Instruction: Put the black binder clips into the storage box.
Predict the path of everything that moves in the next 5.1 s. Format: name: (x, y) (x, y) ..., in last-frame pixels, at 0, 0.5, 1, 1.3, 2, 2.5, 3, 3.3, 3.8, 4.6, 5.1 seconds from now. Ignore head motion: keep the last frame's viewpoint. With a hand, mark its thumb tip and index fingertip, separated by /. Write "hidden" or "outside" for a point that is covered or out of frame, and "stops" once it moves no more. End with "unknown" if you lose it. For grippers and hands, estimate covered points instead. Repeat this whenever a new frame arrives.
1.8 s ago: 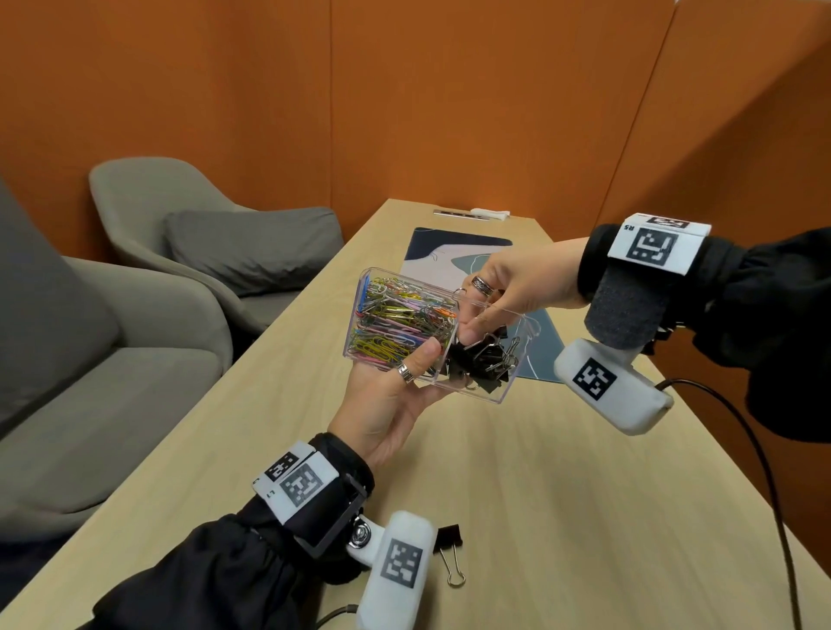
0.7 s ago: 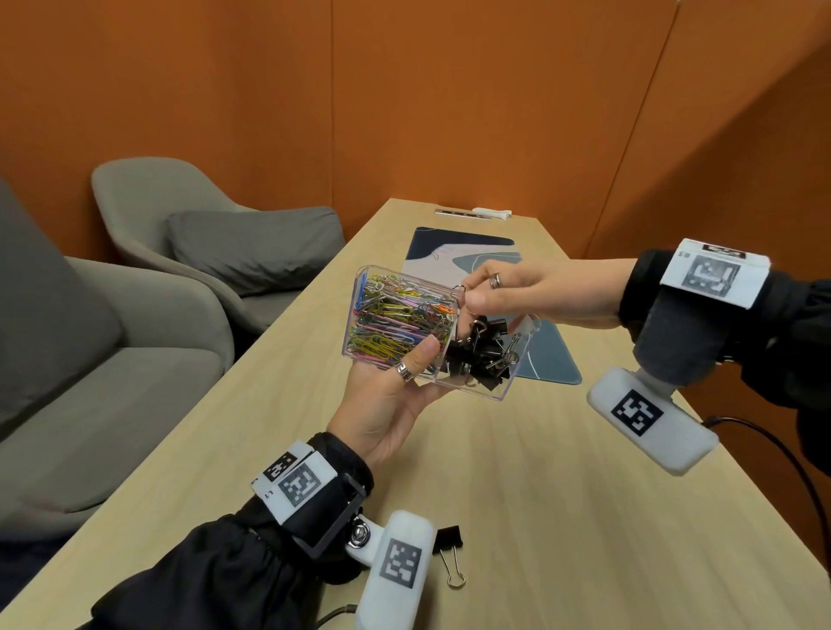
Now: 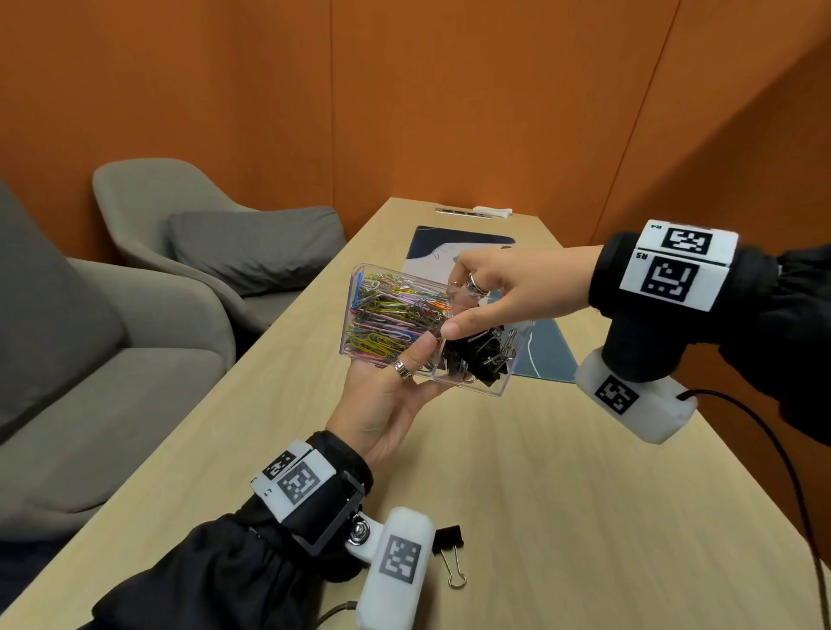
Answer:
left hand: (434, 339)/(431, 301) (445, 338)/(437, 304) (438, 347)/(435, 310) (449, 342)/(440, 315) (460, 356)/(441, 313) (447, 352)/(444, 316) (447, 354)/(443, 315) (446, 351)/(443, 313) (445, 352)/(442, 313) (448, 348)/(440, 312) (449, 354)/(445, 318)
right hand: (440, 329)/(473, 324) (437, 340)/(463, 341) (438, 337)/(456, 318) (442, 343)/(451, 328) (451, 353)/(452, 325) (462, 366)/(475, 363) (460, 360)/(473, 357) (464, 358)/(469, 340) (459, 355)/(462, 337) (456, 353)/(468, 345) (457, 361)/(466, 346)

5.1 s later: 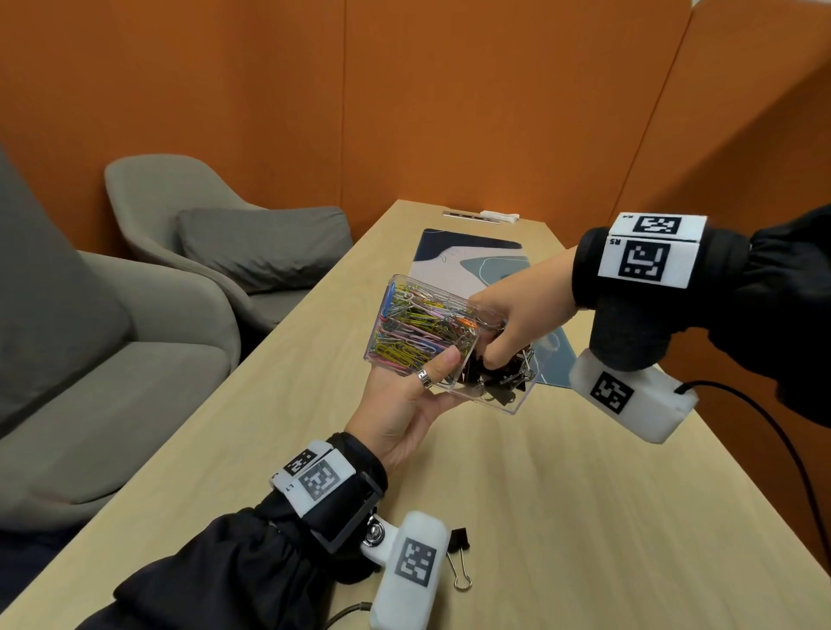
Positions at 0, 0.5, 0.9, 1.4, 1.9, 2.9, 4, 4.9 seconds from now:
clear plastic storage box of clips: (452, 343) (454, 344) (448, 338) (449, 338) (449, 338) (444, 333) (444, 326) (377, 279)
left hand: (460, 357)/(457, 320) (462, 357)/(460, 322) (464, 350)/(453, 318) (457, 351)/(454, 313) (457, 352)/(453, 313) (454, 343)/(441, 306) (452, 338)/(443, 296) (344, 264)/(400, 255)
right hand: (467, 364)/(476, 349) (474, 367)/(484, 366) (466, 365)/(469, 344) (466, 367)/(479, 339) (474, 357)/(494, 337) (512, 335)/(520, 314) (428, 270)/(436, 269) (468, 534)/(416, 496)

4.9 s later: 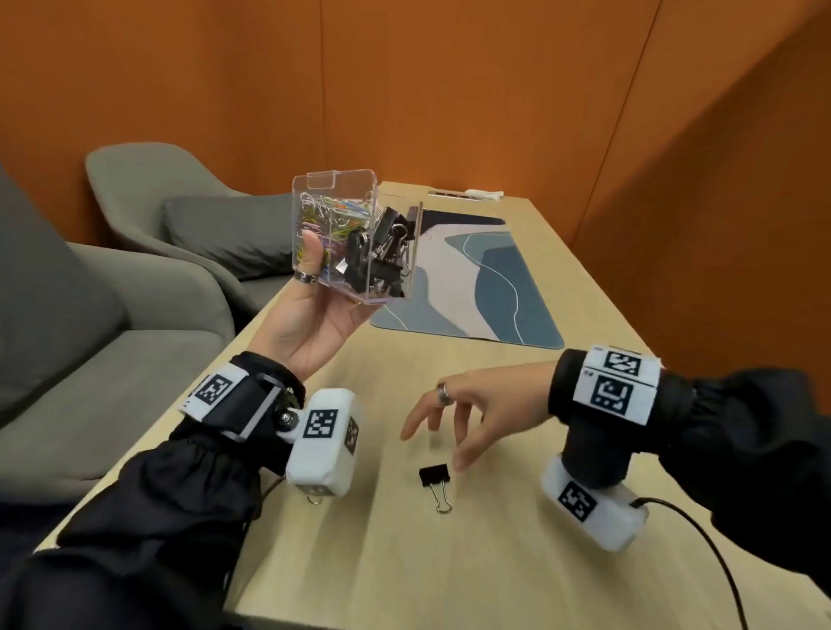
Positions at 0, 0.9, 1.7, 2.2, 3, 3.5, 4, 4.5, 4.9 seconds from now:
clear plastic storage box of clips: (356, 243) (351, 296) (348, 292) (293, 264) (300, 274) (326, 287) (326, 289) (334, 291) (335, 292)
black binder clip: (435, 481) (420, 229) (357, 255) hidden hidden hidden hidden hidden hidden
black binder clip: hidden (335, 471) (335, 471) (335, 471) (421, 357) (371, 238) (356, 275) (353, 283) (361, 248)
left hand: (324, 228)/(377, 222) (328, 279)/(383, 286) (323, 280)/(362, 274) (281, 260)/(302, 243) (279, 266)/(305, 247) (312, 280)/(334, 254) (309, 276)/(329, 255) (312, 273)/(336, 257) (314, 274)/(336, 259)
right hand: (447, 465)/(401, 438) (424, 254)/(425, 238) (375, 225)/(357, 222) (378, 428)/(348, 412) (416, 377)/(410, 353) (373, 250)/(361, 230) (367, 270)/(366, 270) (347, 275)/(331, 253) (360, 256)/(366, 243)

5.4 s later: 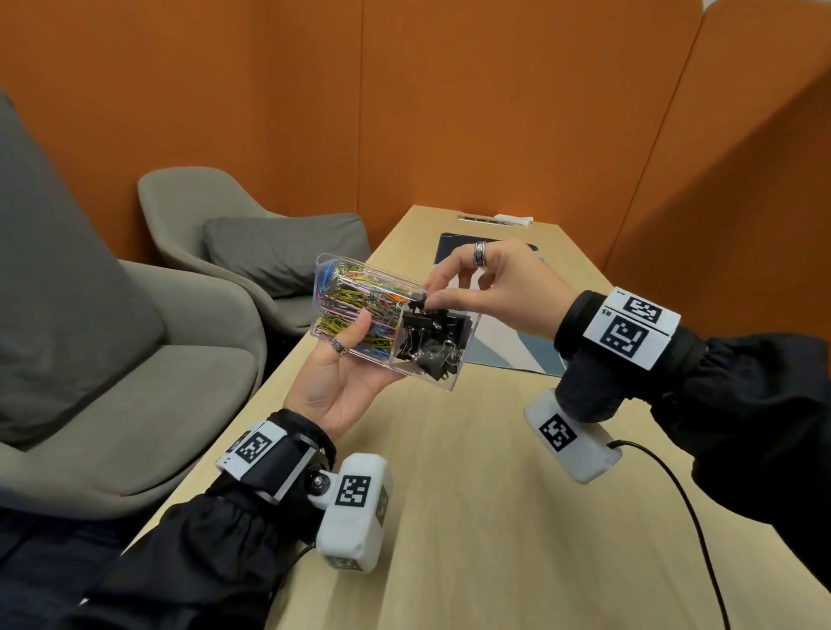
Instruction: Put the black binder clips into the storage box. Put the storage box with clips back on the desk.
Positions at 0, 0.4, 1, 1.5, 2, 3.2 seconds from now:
clear plastic storage box of clips: (395, 322) (392, 319) (420, 307) (503, 320) (556, 364) (508, 358)
left hand: (382, 311)/(401, 288) (378, 308)/(392, 288) (407, 291)/(424, 282) (453, 336)/(463, 295) (511, 380)/(516, 328) (471, 375)/(471, 337)
right hand: (420, 299)/(430, 297) (454, 286)/(437, 298) (469, 334)/(478, 285) (570, 334)/(548, 294) (595, 373)/(596, 343) (534, 378)/(545, 351)

